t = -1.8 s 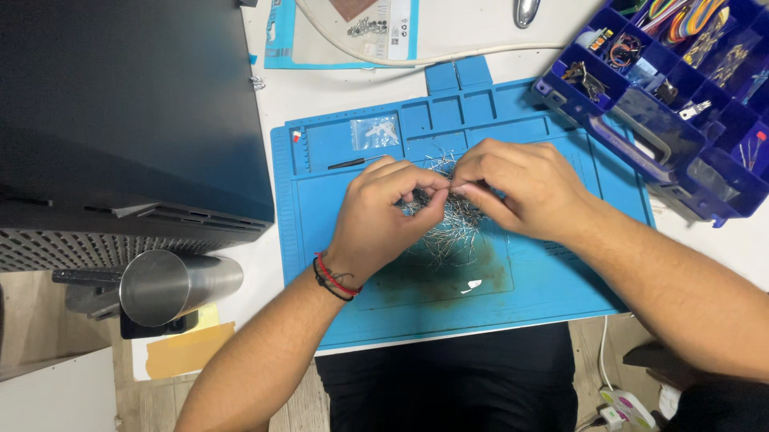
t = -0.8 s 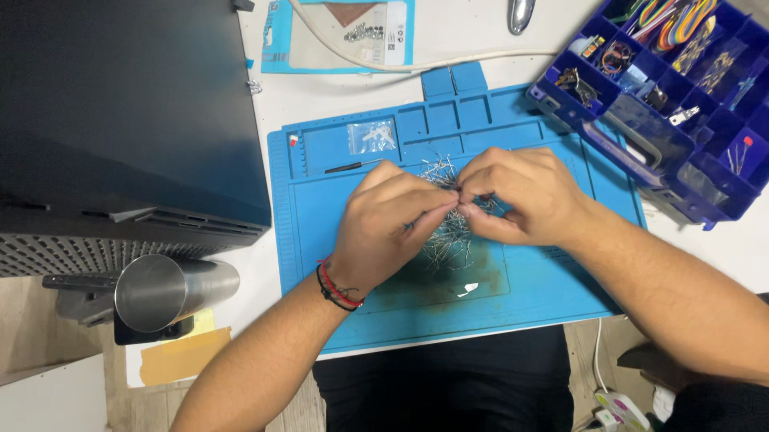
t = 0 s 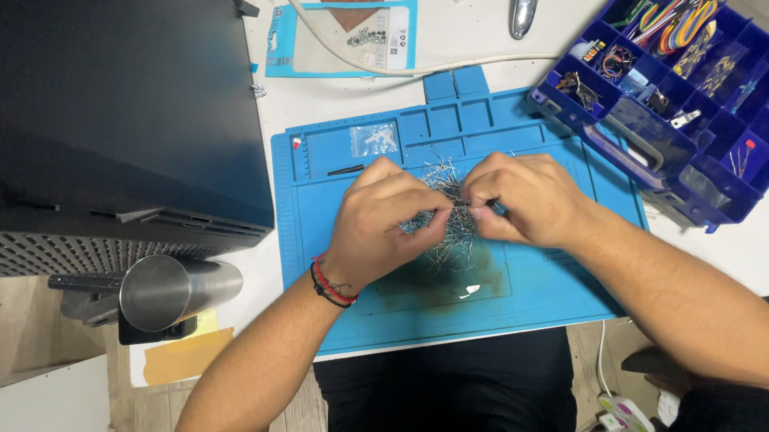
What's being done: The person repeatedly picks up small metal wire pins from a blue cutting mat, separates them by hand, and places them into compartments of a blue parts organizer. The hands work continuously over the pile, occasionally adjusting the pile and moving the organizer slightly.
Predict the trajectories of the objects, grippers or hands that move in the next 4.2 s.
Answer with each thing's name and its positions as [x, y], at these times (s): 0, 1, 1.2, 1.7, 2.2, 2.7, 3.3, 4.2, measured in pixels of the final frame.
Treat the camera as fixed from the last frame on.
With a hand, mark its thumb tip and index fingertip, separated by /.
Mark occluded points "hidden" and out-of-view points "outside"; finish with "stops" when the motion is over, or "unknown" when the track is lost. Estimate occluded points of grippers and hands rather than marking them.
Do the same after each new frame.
left hand: [448, 203]/[454, 207] [462, 205]/[467, 199] [459, 205]/[462, 199] [459, 214]/[461, 203] [461, 216]/[465, 204] [461, 213]/[461, 199] [453, 196]/[455, 192] [455, 203]/[452, 194]
right hand: [469, 202]/[475, 204] [463, 194]/[472, 194] [460, 196]/[468, 193] [458, 201]/[461, 198] [460, 208]/[467, 204] [459, 199]/[463, 197] [458, 192]/[458, 185] [455, 196]/[460, 193]

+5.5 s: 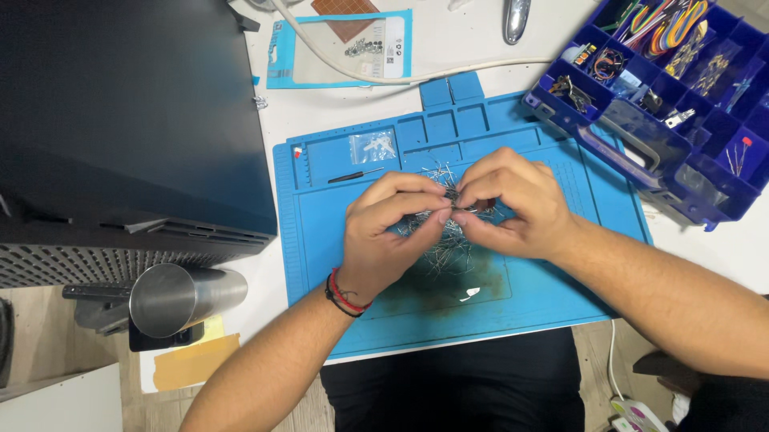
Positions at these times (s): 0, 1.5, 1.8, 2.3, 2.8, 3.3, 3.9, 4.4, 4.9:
thin metal wire pin: [454, 208] [449, 205] [456, 211] [460, 213] [459, 211] [462, 217] [458, 204] [462, 189] hidden
left hand: [448, 208]/[449, 201] [441, 204]/[443, 206] [448, 212]/[447, 214] [449, 215]/[449, 213] [452, 216]/[453, 214] [455, 220]/[457, 219] [451, 209]/[450, 202] [445, 199]/[439, 193] [440, 198]/[432, 194]
right hand: [451, 207]/[460, 206] [456, 200]/[458, 202] [458, 206]/[464, 207] [462, 207]/[469, 207] [460, 211]/[469, 203] [460, 212]/[469, 216] [460, 199]/[467, 201] [477, 183]/[479, 183] outside

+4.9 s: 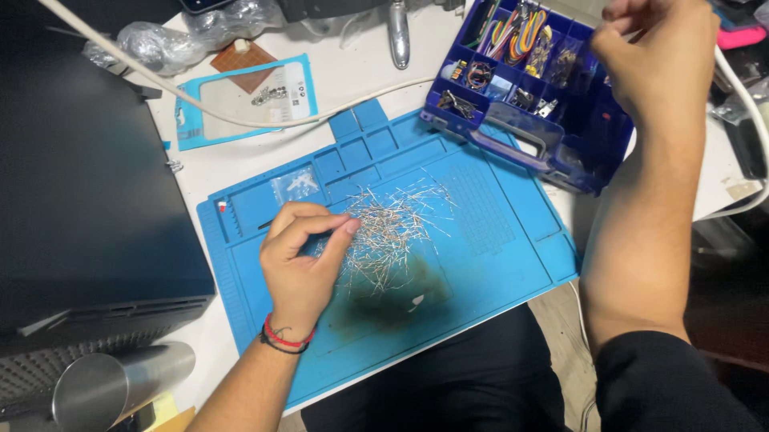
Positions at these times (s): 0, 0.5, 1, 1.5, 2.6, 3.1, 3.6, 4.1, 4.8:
left hand: [356, 221]/[346, 220] [354, 223]/[355, 214] [354, 240]/[349, 236] [346, 220]/[349, 219] [358, 220]/[356, 211] [354, 218]/[355, 209] [353, 222]/[356, 218] [356, 228]/[357, 223] [353, 230]/[354, 220]
right hand: [613, 32]/[606, 27] [586, 6]/[603, 22] [389, 240]/[380, 220] [370, 229]/[366, 205] [363, 211]/[367, 212] stops

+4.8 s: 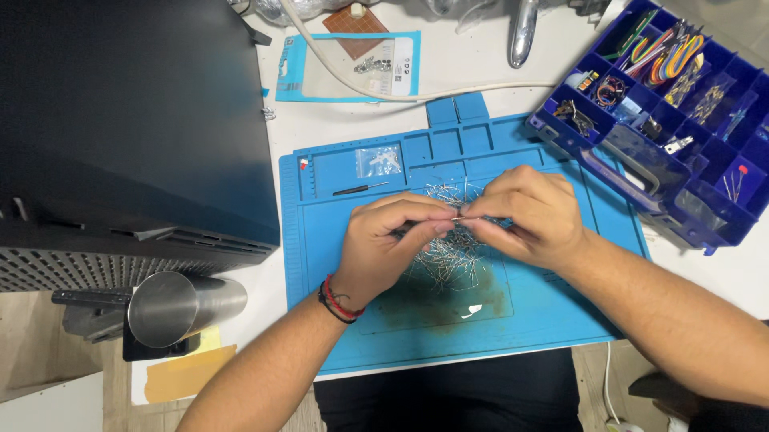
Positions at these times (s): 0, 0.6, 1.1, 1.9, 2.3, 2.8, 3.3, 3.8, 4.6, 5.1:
thin metal wire pin: [459, 218] [464, 229] [462, 232] [455, 234] [442, 228] [466, 234] [466, 234] [467, 221] hidden hidden
left hand: [446, 222]/[451, 213] [456, 228]/[463, 225] [453, 230]/[460, 227] [454, 236]/[456, 236] [447, 225]/[447, 227] [453, 228]/[460, 227] [454, 230]/[463, 230] [449, 226]/[457, 223] [434, 205]/[435, 206] [429, 206]/[432, 188]
right hand: [464, 210]/[465, 210] [461, 226]/[469, 227] [461, 227]/[469, 230] [463, 228]/[471, 230] [479, 217]/[490, 219] [466, 228]/[478, 231] [468, 232]/[476, 232] [478, 213]/[479, 220] [747, 63]/[730, 44] [768, 39]/outside

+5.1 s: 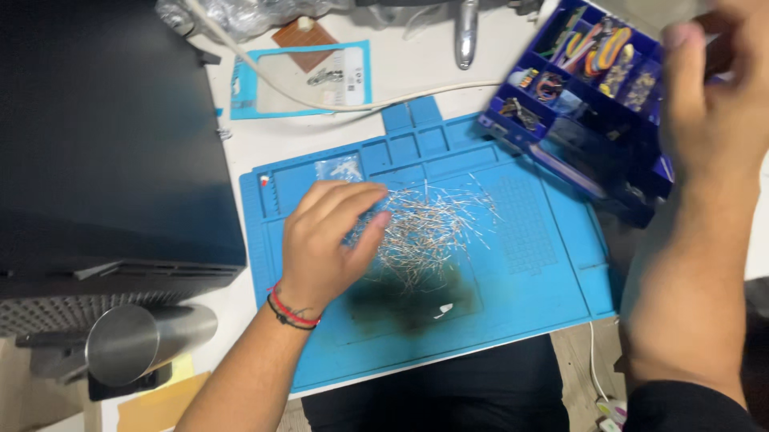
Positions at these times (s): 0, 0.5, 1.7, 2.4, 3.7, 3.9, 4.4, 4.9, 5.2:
left hand: [384, 213]/[385, 196] [376, 224]/[381, 190] [388, 213]/[381, 185] [387, 216]/[383, 199] [404, 232]/[399, 222] [398, 227]/[398, 226] [404, 231]/[400, 229] [406, 232]/[398, 226] [404, 234]/[402, 236]
right hand: [677, 31]/[684, 14] [416, 196]/[406, 178] [401, 201]/[397, 197] [405, 202]/[420, 199] [407, 216]/[416, 216] [406, 219]/[411, 218] [411, 223]/[416, 225] [415, 227]/[421, 230] [414, 229]/[422, 232]

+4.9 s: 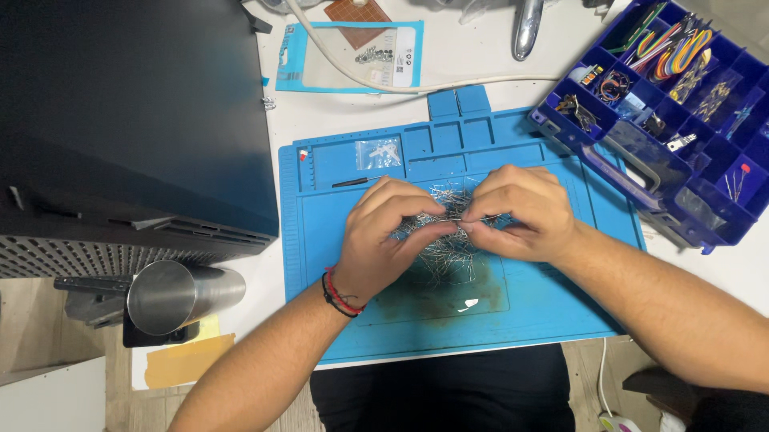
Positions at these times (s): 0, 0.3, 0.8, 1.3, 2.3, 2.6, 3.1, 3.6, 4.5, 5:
left hand: [451, 221]/[446, 214] [449, 223]/[448, 224] [452, 225]/[442, 222] [452, 233]/[444, 235] [456, 235]/[446, 230] [451, 229]/[453, 231] [449, 222]/[455, 223] [447, 224]/[454, 223] [453, 225]/[455, 215] [448, 219]/[450, 222]

